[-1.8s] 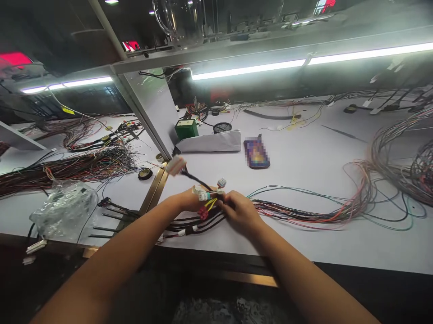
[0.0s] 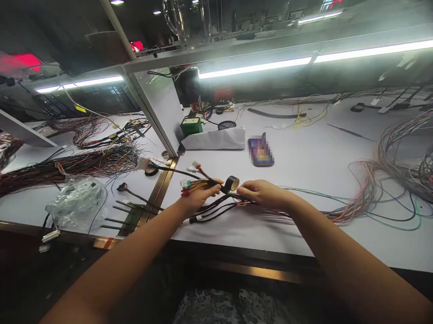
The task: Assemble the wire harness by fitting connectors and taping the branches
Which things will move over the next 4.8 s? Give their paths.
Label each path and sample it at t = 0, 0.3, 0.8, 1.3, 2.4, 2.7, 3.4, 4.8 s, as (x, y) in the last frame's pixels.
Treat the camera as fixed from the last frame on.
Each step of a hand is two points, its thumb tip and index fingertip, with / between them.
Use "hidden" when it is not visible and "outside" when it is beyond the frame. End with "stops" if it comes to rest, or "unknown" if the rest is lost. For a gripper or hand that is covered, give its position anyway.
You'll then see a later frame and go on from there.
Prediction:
multicolored wire harness with connectors: (242, 199) (235, 202) (236, 208) (235, 212) (243, 219) (240, 214) (245, 222) (251, 219)
black tape roll: (231, 184) (226, 195) (228, 199) (226, 202) (229, 220) (231, 225) (237, 207) (239, 221)
left hand: (222, 187)/(225, 183) (226, 190)/(226, 199) (232, 210)/(228, 217) (229, 218)/(228, 205) (232, 218)/(233, 211) (230, 215)/(230, 212) (227, 226)/(232, 216) (226, 219)/(232, 213)
right hand: (235, 195)/(238, 198) (240, 206)/(237, 208) (237, 210)/(238, 212) (233, 215)/(235, 217) (228, 203)/(243, 222) (236, 215)/(233, 215) (231, 210)/(230, 213) (237, 201)/(237, 205)

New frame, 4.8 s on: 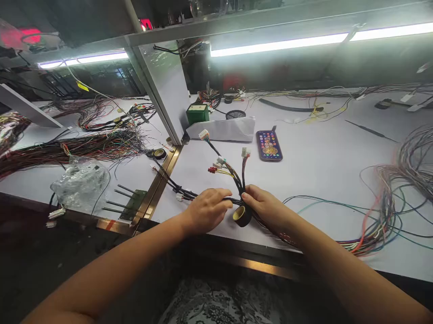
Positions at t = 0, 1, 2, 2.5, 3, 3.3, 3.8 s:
multicolored wire harness with connectors: (254, 214) (248, 217) (244, 215) (253, 217) (255, 215) (251, 215) (264, 218)
black tape roll: (242, 215) (232, 186) (234, 209) (237, 197) (240, 185) (255, 199) (242, 216)
left hand: (227, 211)/(234, 206) (240, 194)/(240, 194) (238, 196)/(240, 197) (239, 209)/(241, 198) (238, 201)/(234, 198) (236, 203)/(243, 198) (243, 207)/(246, 194)
right hand: (241, 195)/(240, 199) (244, 194)/(247, 183) (229, 217)/(235, 217) (227, 181)/(226, 181) (236, 182)/(239, 181) (260, 205)/(254, 189) (255, 207)/(240, 203)

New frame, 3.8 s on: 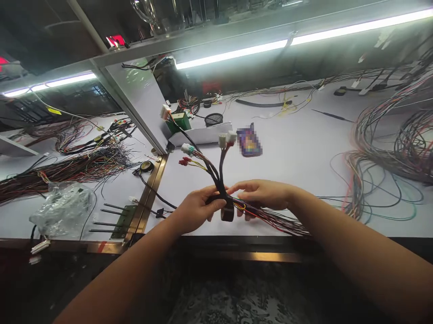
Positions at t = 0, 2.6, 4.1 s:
multicolored wire harness with connectors: (247, 210) (237, 207) (240, 208)
black tape roll: (227, 212) (230, 208) (237, 227)
left hand: (226, 203)/(229, 191) (219, 218)/(217, 212) (221, 192)/(222, 193)
right hand: (237, 202)/(225, 201) (242, 215)/(228, 207) (245, 211)/(242, 204)

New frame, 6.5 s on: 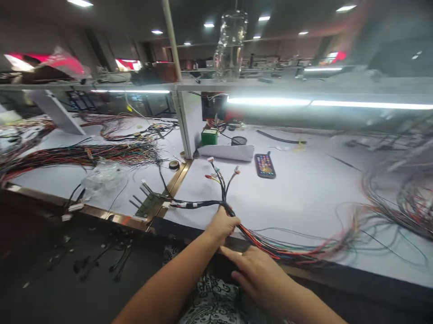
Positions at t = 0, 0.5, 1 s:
multicolored wire harness with connectors: (244, 230) (246, 226) (244, 218)
left hand: (242, 220)/(232, 210) (233, 197)/(232, 200) (233, 192)/(237, 190)
right hand: (235, 273)/(223, 253) (240, 285)/(242, 259) (246, 229)/(247, 236)

